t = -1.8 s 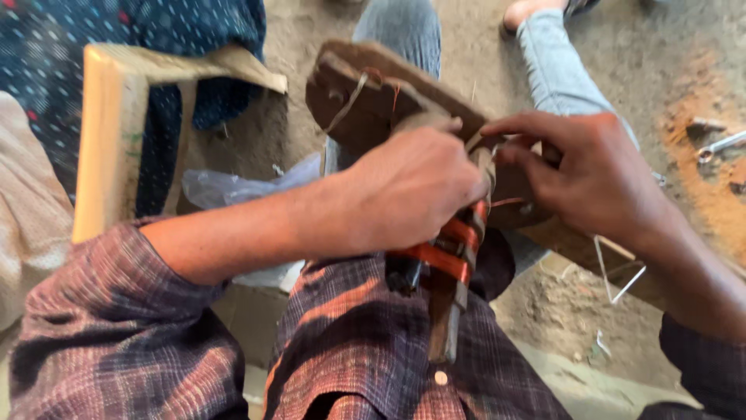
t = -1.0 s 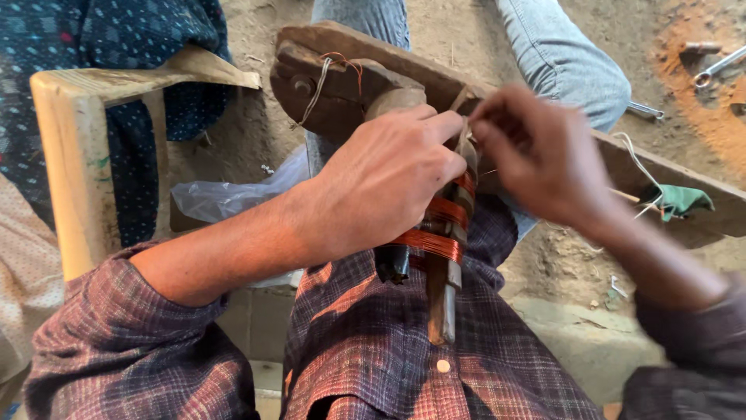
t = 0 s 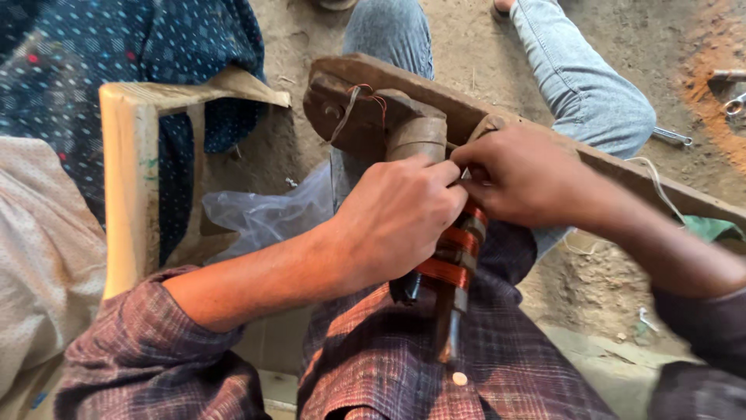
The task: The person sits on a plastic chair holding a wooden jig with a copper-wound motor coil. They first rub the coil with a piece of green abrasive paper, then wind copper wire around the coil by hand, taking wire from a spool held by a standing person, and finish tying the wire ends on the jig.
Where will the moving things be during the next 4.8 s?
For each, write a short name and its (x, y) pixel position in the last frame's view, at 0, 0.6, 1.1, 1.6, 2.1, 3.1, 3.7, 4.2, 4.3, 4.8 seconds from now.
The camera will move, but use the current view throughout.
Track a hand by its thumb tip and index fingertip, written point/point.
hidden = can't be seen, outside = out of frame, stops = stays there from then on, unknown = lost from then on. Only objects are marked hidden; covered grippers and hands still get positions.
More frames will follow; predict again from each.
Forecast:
wooden winding jig with copper coils: (478, 126) (480, 146) (456, 139) (526, 130) (510, 144) (489, 120) (489, 131) (485, 170) (493, 163) (479, 177)
short white tying string: (464, 174) hidden hidden hidden hidden hidden hidden (464, 207) (448, 198) (418, 188)
left hand: (432, 220)/(435, 214) (438, 221)/(444, 212) (442, 231)/(446, 216) (450, 168)/(450, 157) (467, 164)/(480, 134) (461, 188)/(463, 181) (434, 210)/(470, 197) (416, 211)/(427, 206) (411, 206)/(422, 202) (401, 193)/(408, 184)
right hand: (471, 182)/(465, 174) (469, 217)/(434, 214) (472, 189)/(448, 186) (452, 172)/(449, 174) (474, 199)/(464, 187) (493, 175)/(492, 189) (472, 198)/(459, 184) (482, 210)/(475, 212) (463, 200)/(449, 195) (429, 210)/(422, 196)

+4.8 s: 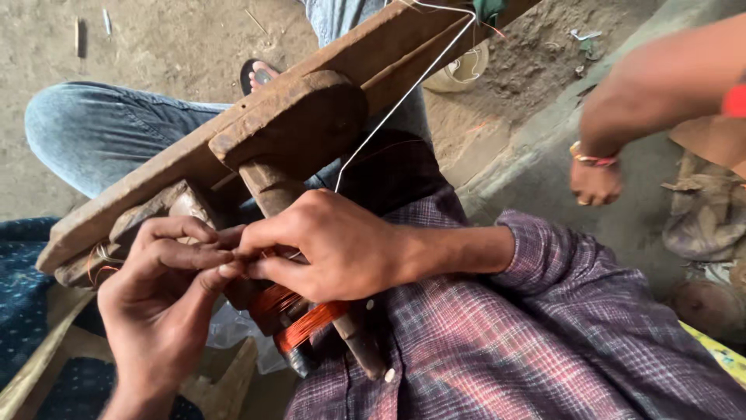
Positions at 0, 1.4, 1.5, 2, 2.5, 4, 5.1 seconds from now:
wooden winding jig with copper coils: (274, 175) (250, 159) (250, 158) (258, 169) (272, 160) (259, 174) (248, 169)
short white tying string: (237, 253) (276, 232) (273, 228) (286, 248) (246, 251) (280, 239) (274, 228)
left hand: (235, 267)/(229, 257) (271, 254)/(248, 239) (261, 244)/(251, 234) (238, 230)/(226, 240) (249, 258)/(242, 254) (279, 265)/(248, 252) (258, 259)/(232, 244)
right hand: (259, 266)/(243, 260) (291, 216)/(292, 216) (290, 217)/(288, 217) (344, 257)/(325, 253) (272, 243)/(256, 243) (293, 233)/(292, 227) (299, 204)/(304, 206)

